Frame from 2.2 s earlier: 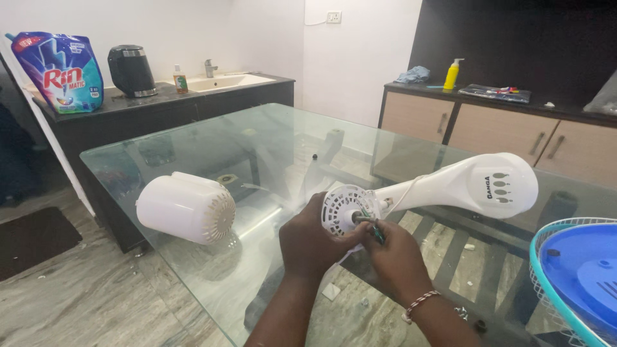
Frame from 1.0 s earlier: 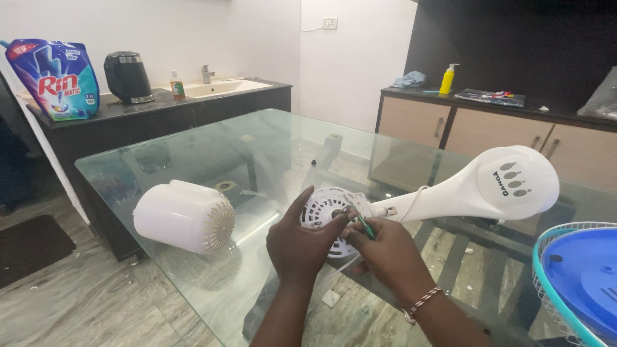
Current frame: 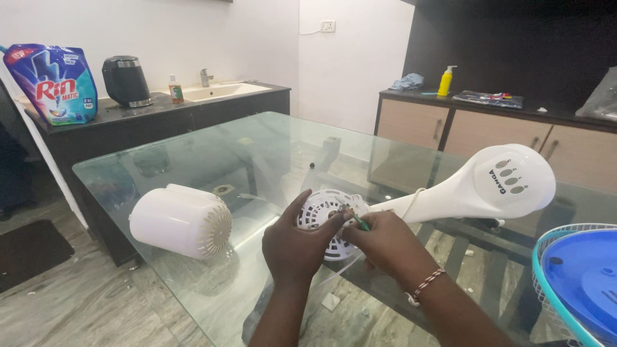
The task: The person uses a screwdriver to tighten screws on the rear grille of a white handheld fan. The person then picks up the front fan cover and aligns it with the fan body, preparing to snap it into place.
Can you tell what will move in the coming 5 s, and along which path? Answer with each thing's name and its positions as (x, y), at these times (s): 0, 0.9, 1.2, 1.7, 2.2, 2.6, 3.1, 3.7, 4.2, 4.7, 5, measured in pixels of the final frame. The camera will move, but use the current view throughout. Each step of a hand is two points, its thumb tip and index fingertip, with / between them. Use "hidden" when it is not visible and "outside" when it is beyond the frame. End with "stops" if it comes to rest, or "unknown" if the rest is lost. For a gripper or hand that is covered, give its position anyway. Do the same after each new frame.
green-handled screwdriver: (361, 222) (357, 221) (361, 222) (363, 224) (358, 222) (358, 211) (372, 260) (373, 256) (367, 245) (381, 261) (377, 264)
right hand: (342, 229)/(352, 246) (339, 228)/(349, 231) (342, 236)/(351, 242) (341, 235)/(346, 241) (344, 231)/(353, 242) (369, 224)/(353, 226) (360, 264)/(357, 246) (361, 259)/(358, 247) (359, 247)/(360, 242) (367, 262)/(369, 247) (365, 265)/(366, 249)

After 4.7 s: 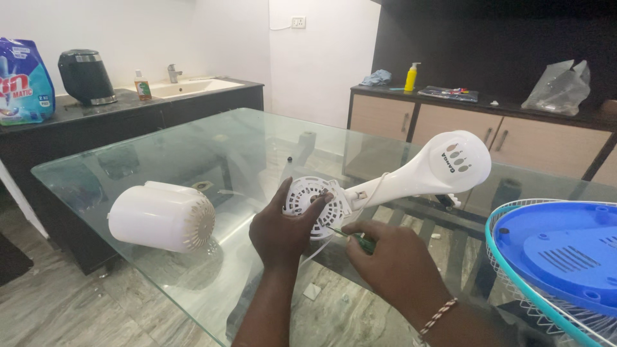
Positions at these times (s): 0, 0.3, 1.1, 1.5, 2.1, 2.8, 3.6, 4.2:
green-handled screwdriver: (359, 240) (355, 243) (353, 240) (352, 241) (351, 239) (349, 240) (349, 241) (348, 232)

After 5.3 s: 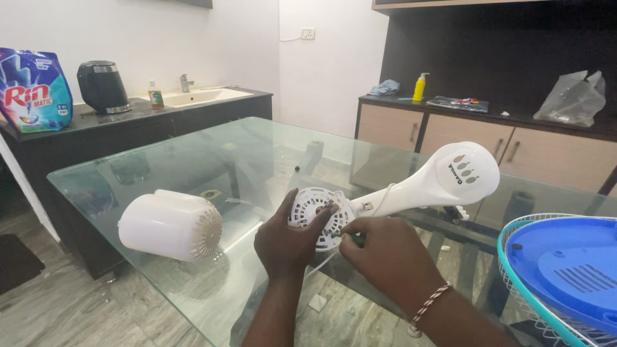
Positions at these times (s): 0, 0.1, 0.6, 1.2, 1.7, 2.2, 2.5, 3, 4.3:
green-handled screwdriver: (354, 236) (353, 237) (357, 232) (351, 225) (348, 228) (351, 222) (352, 216) (348, 211) (343, 215)
right hand: (344, 240)/(348, 235) (345, 238)/(346, 232) (346, 229)/(347, 226) (363, 233)/(348, 221) (348, 227)/(345, 225) (349, 223)/(355, 219) (341, 219)/(359, 226) (338, 218)/(352, 217) (323, 217)/(353, 227)

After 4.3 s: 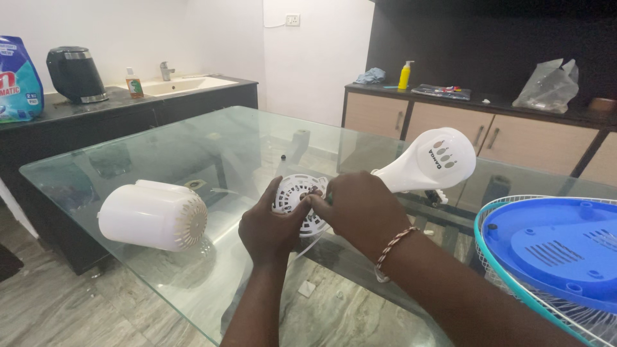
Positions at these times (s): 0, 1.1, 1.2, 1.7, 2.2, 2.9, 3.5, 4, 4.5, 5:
green-handled screwdriver: (327, 198) (333, 213) (333, 213) (328, 212) hidden hidden hidden hidden hidden hidden
left hand: (312, 196)/(280, 179) (314, 194)/(279, 180) (314, 193)/(277, 180) (314, 193)/(278, 180) (312, 193)/(278, 180) (308, 188)/(278, 176) (308, 182)/(279, 174) (305, 185)/(281, 173) stops
right hand: (307, 199)/(337, 209) (333, 220)/(329, 218) (333, 219)/(329, 217) (329, 215)/(327, 214) (323, 213)/(332, 214) (324, 195)/(326, 194) (322, 209)/(319, 198) (311, 194)/(314, 189) (313, 200)/(312, 191) (312, 206)/(316, 192)

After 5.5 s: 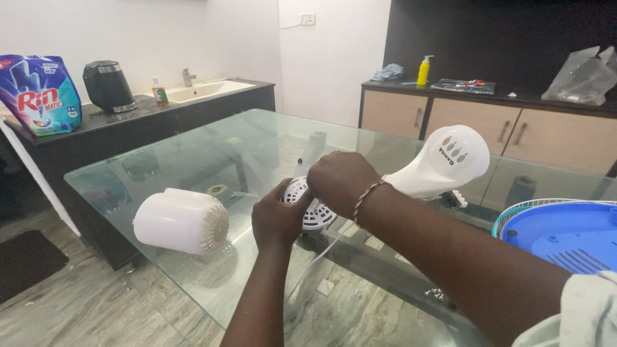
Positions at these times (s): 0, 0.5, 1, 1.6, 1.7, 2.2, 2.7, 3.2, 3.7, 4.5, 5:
green-handled screwdriver: hidden hidden hidden hidden hidden hidden hidden hidden hidden (343, 174) (336, 162)
white fan body with round grille: (407, 180) (408, 180) (407, 180) (408, 180) (408, 179) (403, 186) (404, 190) (410, 192) (408, 187) (418, 174) (413, 182)
right hand: (320, 191)/(327, 190) (320, 193)/(329, 196) (320, 196)/(329, 195) (325, 199)/(328, 198) (331, 207)/(332, 204) (320, 204)/(325, 206) (308, 212)/(308, 204) (310, 202)/(311, 198) (337, 216)/(333, 215) (331, 176)/(318, 185) (325, 169)/(327, 166)

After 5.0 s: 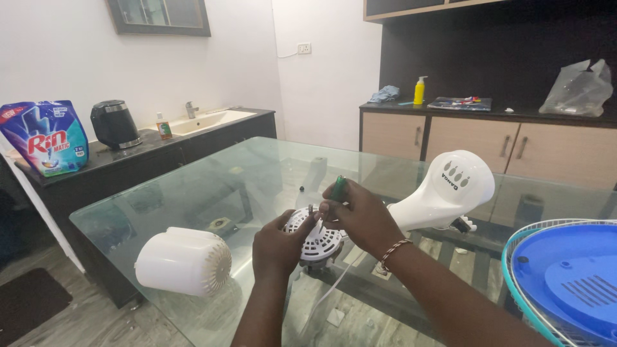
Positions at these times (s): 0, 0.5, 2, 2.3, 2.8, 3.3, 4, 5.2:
green-handled screwdriver: (335, 195) (331, 200) (308, 208) (315, 202) (315, 198) (316, 206) (318, 212) (307, 205)
right hand: (324, 203)/(326, 199) (321, 211)/(326, 191) (303, 202)/(294, 186) (310, 196)/(311, 184) (305, 202)/(310, 184) (311, 197)/(308, 182) (320, 198)/(305, 180) (303, 210)/(292, 189)

